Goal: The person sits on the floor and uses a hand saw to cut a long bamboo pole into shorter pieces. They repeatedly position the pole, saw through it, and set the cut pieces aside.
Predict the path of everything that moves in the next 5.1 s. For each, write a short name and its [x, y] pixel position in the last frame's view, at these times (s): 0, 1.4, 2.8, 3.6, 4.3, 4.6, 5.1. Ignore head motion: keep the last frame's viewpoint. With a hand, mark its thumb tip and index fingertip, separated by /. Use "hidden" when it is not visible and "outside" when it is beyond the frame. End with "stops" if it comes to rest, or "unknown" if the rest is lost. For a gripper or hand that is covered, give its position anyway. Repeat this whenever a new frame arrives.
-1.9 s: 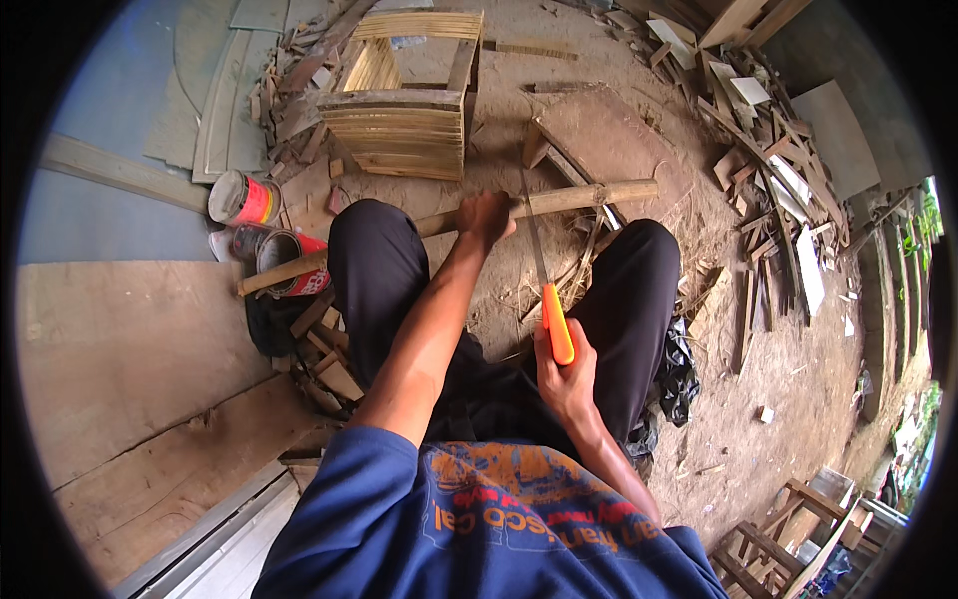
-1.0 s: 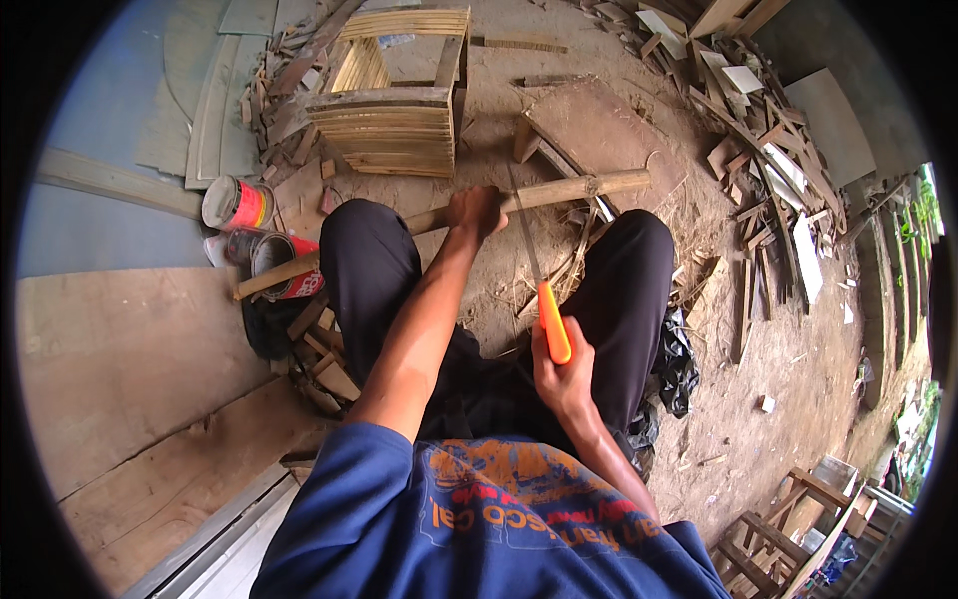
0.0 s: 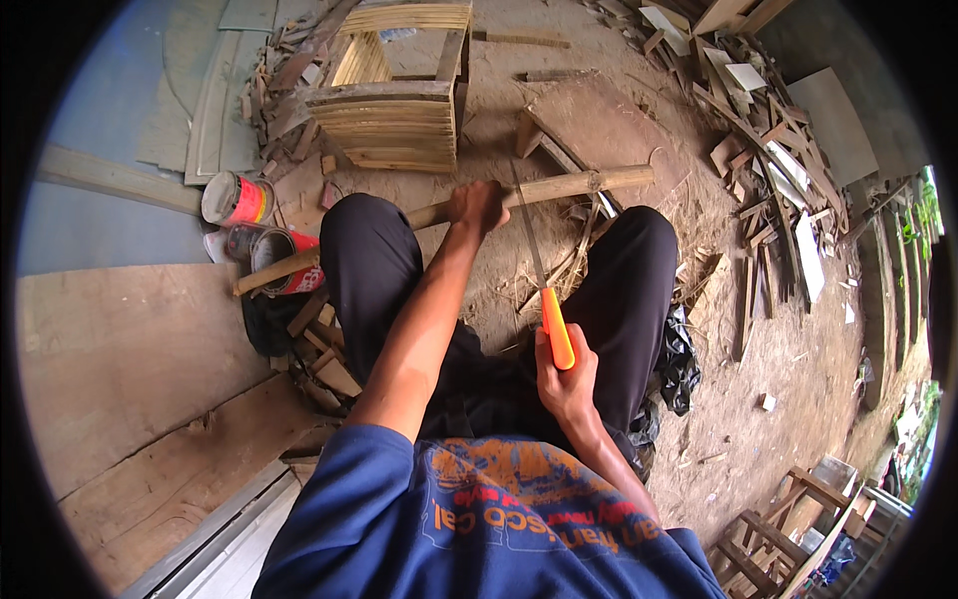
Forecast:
hand saw with orange handle: [543, 282] [542, 284] [537, 256] [544, 256] [539, 251] [541, 251] [555, 292]
right hand: [538, 334]/[550, 339] [541, 333]/[547, 341] [540, 318]/[546, 328] [542, 306]/[548, 310] [540, 299]/[546, 304] [541, 302]/[545, 309] [561, 352]/[570, 374]

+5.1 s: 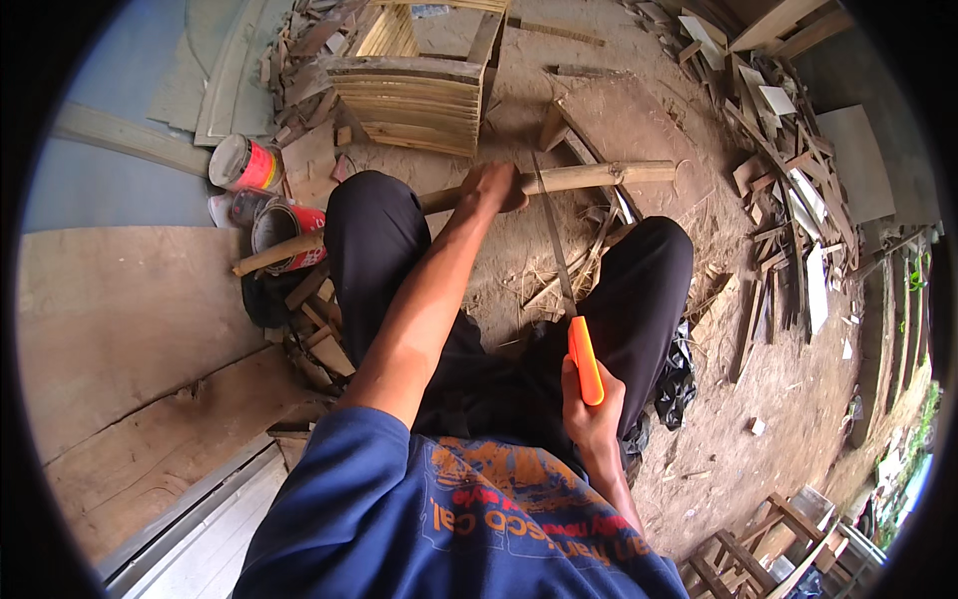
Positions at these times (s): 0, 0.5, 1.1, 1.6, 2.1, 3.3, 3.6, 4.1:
hand saw with orange handle: [567, 297] [583, 276] [562, 275] [559, 259] [563, 264] [565, 284] [548, 174] [548, 205]
left hand: [520, 198]/[511, 183] [512, 194]/[509, 181] [517, 201]/[504, 198] [512, 181]/[511, 175] [510, 181]/[507, 171] [515, 185]/[509, 173] stops
right hand: [566, 359]/[572, 382] [580, 326]/[589, 343] [555, 333]/[567, 351] [553, 320]/[561, 333] [562, 315]/[566, 333] [560, 332]/[563, 347] [551, 220]/[559, 241] [543, 254]/[546, 270]

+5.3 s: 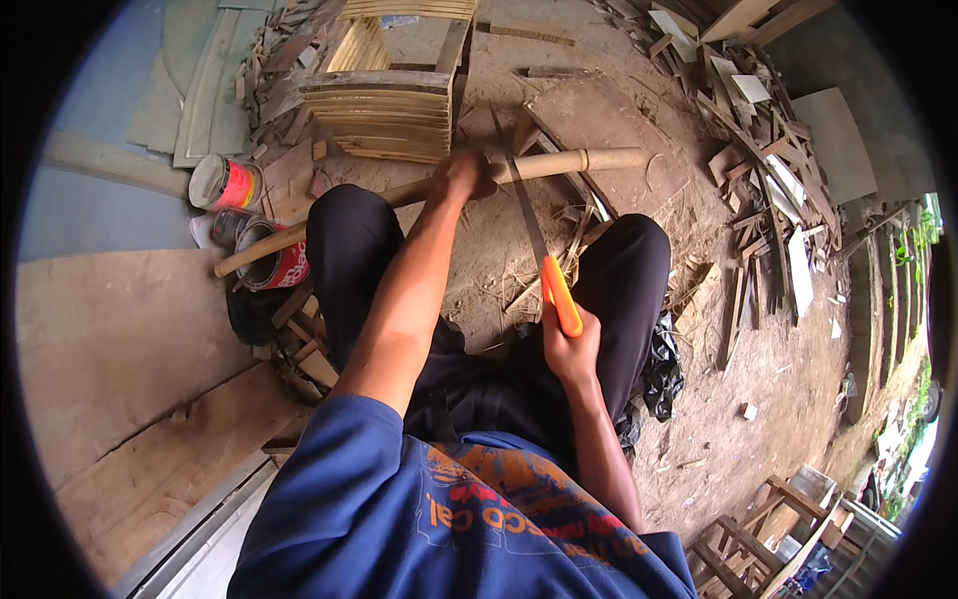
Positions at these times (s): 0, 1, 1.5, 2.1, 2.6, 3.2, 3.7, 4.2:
hand saw with orange handle: [542, 252] [536, 203] [568, 243] [551, 282] [522, 244] [539, 254] [553, 274] [534, 247]
right hand: [546, 302]/[549, 319] [547, 250]/[551, 264] [563, 303]/[563, 317] [556, 339]/[557, 349] [516, 282]/[520, 293] [541, 303]/[544, 318] [562, 321]/[563, 337] [537, 303]/[541, 312]

